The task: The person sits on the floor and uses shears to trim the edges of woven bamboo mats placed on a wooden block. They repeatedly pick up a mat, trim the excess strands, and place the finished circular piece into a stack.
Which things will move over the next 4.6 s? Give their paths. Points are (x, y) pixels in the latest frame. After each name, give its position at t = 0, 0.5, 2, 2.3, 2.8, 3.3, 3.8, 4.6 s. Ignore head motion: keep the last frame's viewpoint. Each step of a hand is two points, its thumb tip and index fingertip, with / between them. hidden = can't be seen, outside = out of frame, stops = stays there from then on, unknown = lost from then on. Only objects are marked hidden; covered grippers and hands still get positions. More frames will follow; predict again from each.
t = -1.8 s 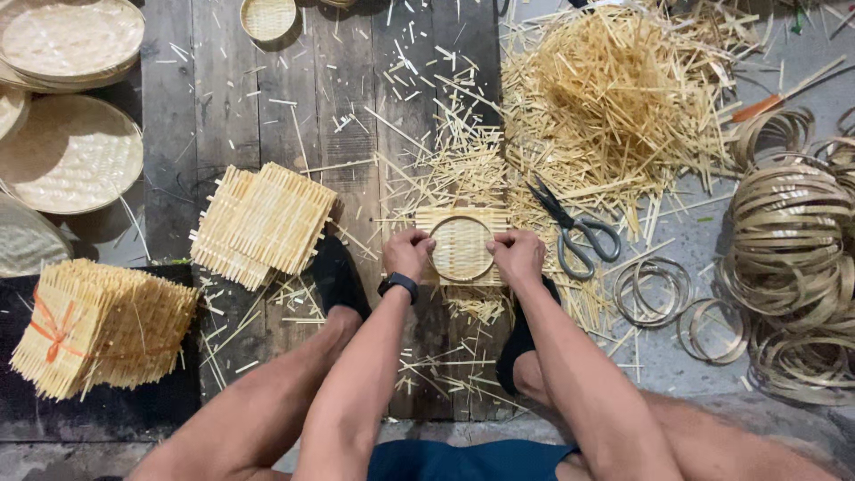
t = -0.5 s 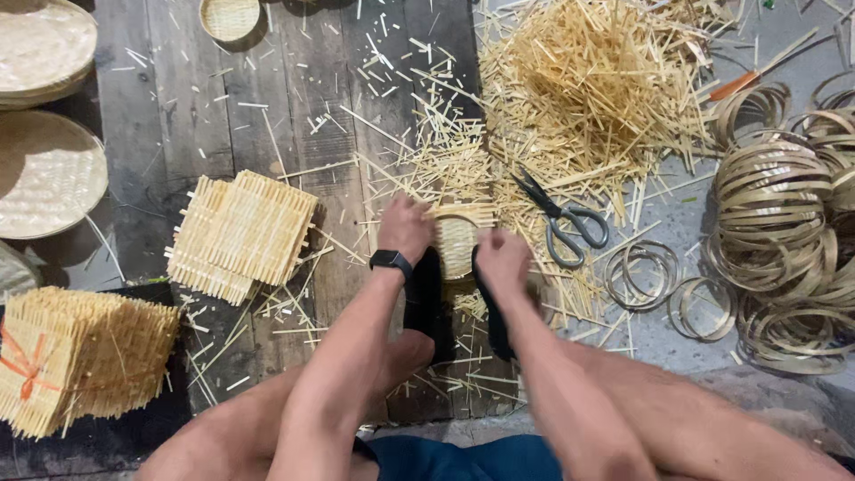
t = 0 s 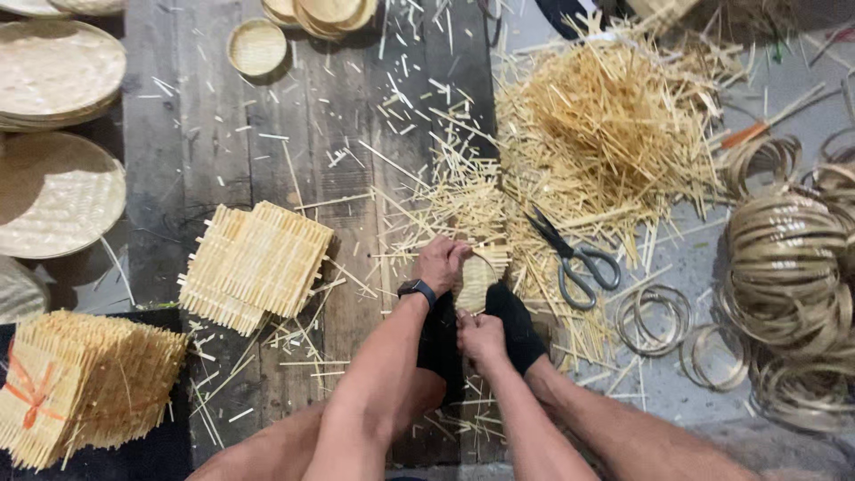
metal shears: (570, 257) (570, 257) (578, 312) (607, 242) (557, 284) (543, 273) (535, 272) (544, 279)
round wooden press with knob: hidden hidden (473, 274) (472, 270) (482, 269) (477, 266) (487, 276) (490, 279)
left hand: (464, 248)/(465, 246) (464, 241)/(461, 249) (487, 290)/(470, 261) (476, 285)/(468, 250) (477, 286)/(483, 254) (491, 285)/(482, 258) (489, 286)/(482, 257) (488, 293)/(492, 261)
right hand: (458, 311)/(459, 329) (483, 253)/(492, 260) (592, 321)/(585, 317) (604, 252)/(606, 257) (562, 306)/(581, 288) (557, 287)/(570, 269) (543, 285)/(564, 270) (554, 291)/(573, 279)

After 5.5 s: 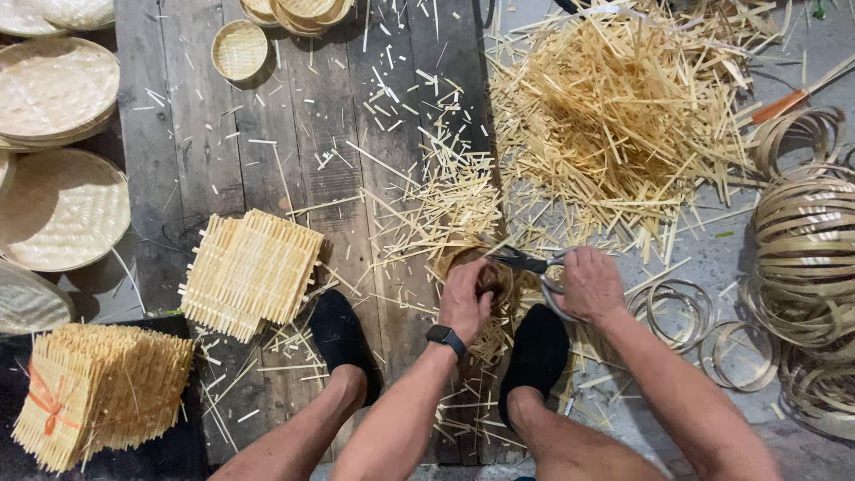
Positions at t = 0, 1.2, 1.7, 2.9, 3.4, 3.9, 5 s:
metal shears: (540, 269) (549, 268) (545, 264) (578, 251) stops
woven bamboo mat: (477, 275) (471, 277) (470, 275) (477, 299) (470, 293) (479, 286) (315, 4)
bamboo ring: (480, 278) (471, 278) (470, 278) (477, 299) (470, 293) (479, 283) outside
round wooden press with knob: (485, 279) (475, 280) (472, 277) (475, 300) (469, 291) (494, 300) (495, 300)
left hand: (487, 294)/(480, 258) (486, 303)/(479, 269) (474, 296)/(485, 267) (458, 271)/(458, 266) (452, 301)/(459, 302) (474, 290)/(468, 285) (456, 272)/(454, 278)
right hand: (551, 282)/(578, 267) (556, 284)/(580, 272) (561, 276)/(578, 264) (499, 282)/(502, 281) (499, 300)/(504, 299) (477, 308)/(499, 297) (514, 307)/(500, 302)

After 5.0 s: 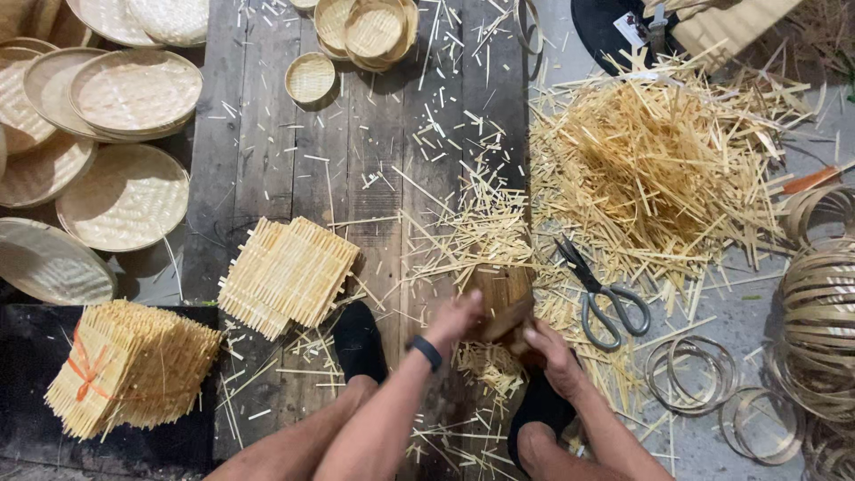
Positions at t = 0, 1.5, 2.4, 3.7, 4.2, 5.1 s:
woven bamboo mat: (306, 273) (481, 308) (488, 303) (495, 304) stops
bamboo ring: hidden hidden (709, 358) (527, 384) (516, 310) (491, 314)
left hand: (476, 294)/(472, 300) (475, 353)/(487, 335) (462, 307)/(441, 289) (485, 274)/(495, 325) (470, 268)/(492, 281) (455, 264)/(459, 266)
right hand: (531, 333)/(516, 328) (521, 307)/(520, 315) (678, 352)/(700, 348) (506, 332)/(498, 312) (562, 299)/(548, 296) (526, 295)/(525, 296)

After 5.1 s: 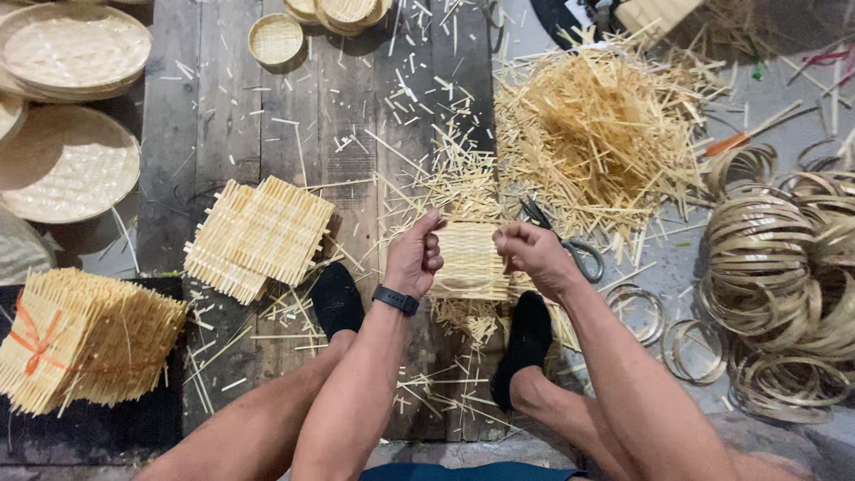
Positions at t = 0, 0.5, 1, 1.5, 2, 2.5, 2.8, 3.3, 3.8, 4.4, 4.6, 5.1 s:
woven bamboo mat: (469, 261) (462, 257) (460, 260) (460, 262) (456, 261) (469, 250) (469, 248) (465, 249) (462, 252) (464, 255) (466, 241) (480, 251)
bamboo ring: (470, 261) (460, 259) (458, 261) (459, 266) (456, 266) (466, 256) (465, 252) (465, 253) (462, 256) (463, 258) (466, 242) (476, 256)
left hand: (435, 216)/(437, 220) (430, 254)/(427, 248) (429, 256)/(425, 252) (429, 255)/(425, 251) (429, 256)/(423, 252) (464, 226)/(464, 223) (458, 218)/(460, 219) (460, 217)/(456, 222) (439, 229)/(421, 226) (442, 243)/(439, 246) (458, 232)/(443, 213) (467, 293)/(468, 266)
right hand: (502, 239)/(499, 242) (488, 254)/(494, 249) (487, 254)/(492, 250) (488, 259)/(494, 254) (485, 260)/(491, 257) (452, 282)/(450, 298) (450, 277)/(449, 295) (480, 224)/(490, 239) (444, 220)/(451, 224) (475, 194)/(478, 193) (578, 204)/(586, 198) (571, 281)/(589, 263)

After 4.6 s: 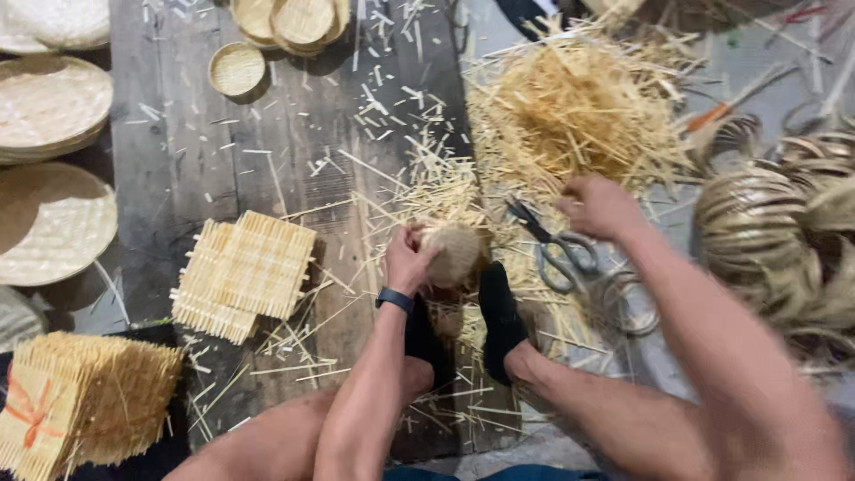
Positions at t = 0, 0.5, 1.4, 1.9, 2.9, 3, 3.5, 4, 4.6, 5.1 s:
metal shears: (550, 244) (552, 245) (533, 277) (517, 273) (516, 262) stops
woven bamboo mat: (450, 254) (463, 263) (455, 254) (456, 258) (455, 261) (457, 265) (451, 266) (446, 265) (450, 271) (449, 272)
bamboo ring: (450, 254) (461, 268) (455, 256) (456, 261) (456, 263) (457, 267) (451, 268) stops
left hand: (441, 245)/(424, 227) (456, 307)/(454, 279) (468, 273)/(451, 246) (471, 270)/(454, 246) (460, 286)/(463, 255) (457, 287)/(465, 256) (456, 286)/(453, 254) (459, 292)/(450, 257) (455, 285)/(447, 257) (445, 290)/(454, 262)
right hand: (559, 205)/(568, 197) (565, 280)/(582, 258) (538, 296)/(555, 282) (529, 286)/(540, 274) (523, 277)/(541, 256) (518, 273)/(536, 261) (523, 272)/(536, 263) (526, 279)/(536, 266) (528, 273)/(536, 263) (525, 276)/(535, 258)

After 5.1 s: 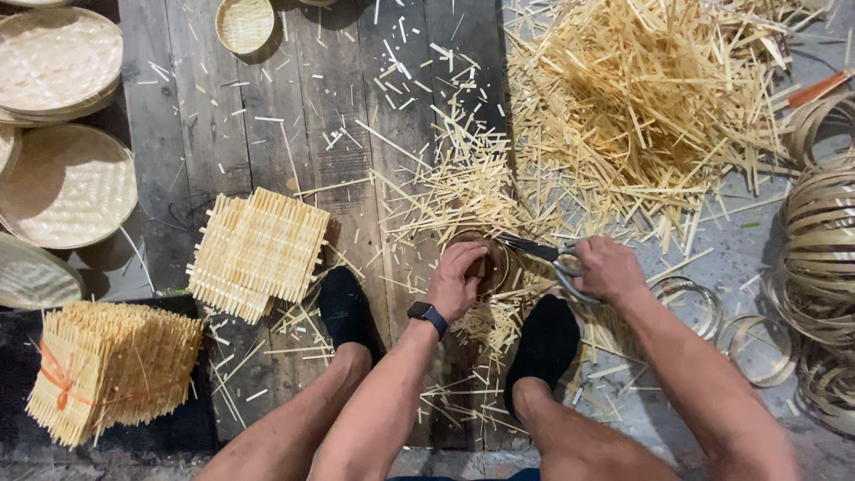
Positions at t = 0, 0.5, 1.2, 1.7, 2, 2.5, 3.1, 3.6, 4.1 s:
metal shears: (552, 257) (553, 253) (585, 240) stops
round wooden press with knob: (481, 265) (479, 260) (495, 279) (483, 292) (478, 272) (469, 271) (488, 276) (485, 284) (502, 279)
woven bamboo mat: (478, 262) (482, 263) (497, 271) (485, 283) (480, 277) (468, 274) (481, 265) (463, 269) outside
bamboo ring: (478, 263) (482, 263) (497, 271) (485, 283) (480, 277) (468, 274) (481, 265) (463, 269) outside
left hand: (473, 280)/(484, 251) (481, 281)/(493, 257) (479, 256)/(480, 246) (469, 259)/(467, 253) (451, 266)/(460, 262) (454, 284)/(457, 280) (472, 253)/(472, 241) (454, 248)/(455, 248) (454, 229)/(443, 225)
right hand: (566, 269)/(581, 249) (562, 268)/(583, 255) (531, 271)/(544, 266) (506, 269)/(512, 270) (508, 286)/(507, 288) (495, 283)/(499, 285) (484, 275)/(486, 276) (489, 280)/(493, 286) (518, 277)/(511, 282)

